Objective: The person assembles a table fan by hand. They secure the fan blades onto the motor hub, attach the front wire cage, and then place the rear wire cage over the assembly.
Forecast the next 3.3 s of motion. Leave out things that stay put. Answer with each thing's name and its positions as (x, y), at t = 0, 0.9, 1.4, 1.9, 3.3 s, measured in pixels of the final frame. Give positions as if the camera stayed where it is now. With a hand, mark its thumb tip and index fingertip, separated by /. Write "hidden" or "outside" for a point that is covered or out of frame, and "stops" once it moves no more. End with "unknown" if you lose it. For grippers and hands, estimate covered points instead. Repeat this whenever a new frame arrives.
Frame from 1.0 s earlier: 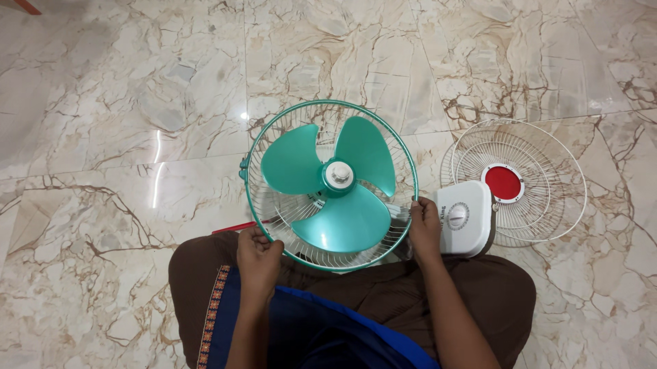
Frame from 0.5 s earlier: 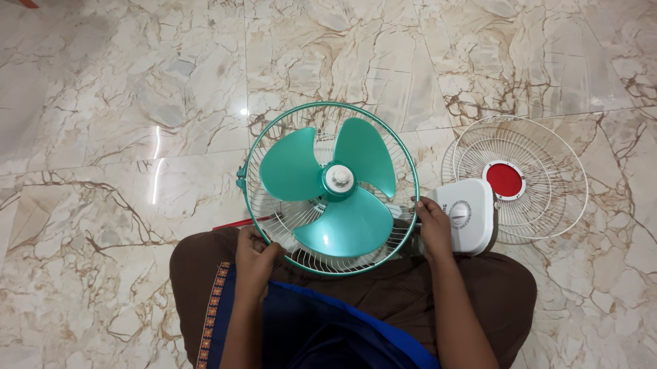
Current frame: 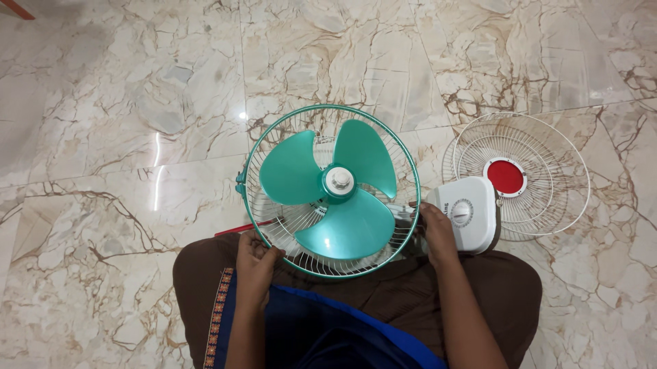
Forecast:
left hand: (278, 249)/(269, 234) (277, 249)/(270, 238) (278, 249)/(273, 238) (277, 248)/(271, 236) (423, 225)/(421, 200)
right hand: (423, 207)/(411, 206) (423, 211)/(413, 209) (424, 206)/(420, 210) (421, 217)/(419, 216) (433, 199)/(424, 201)

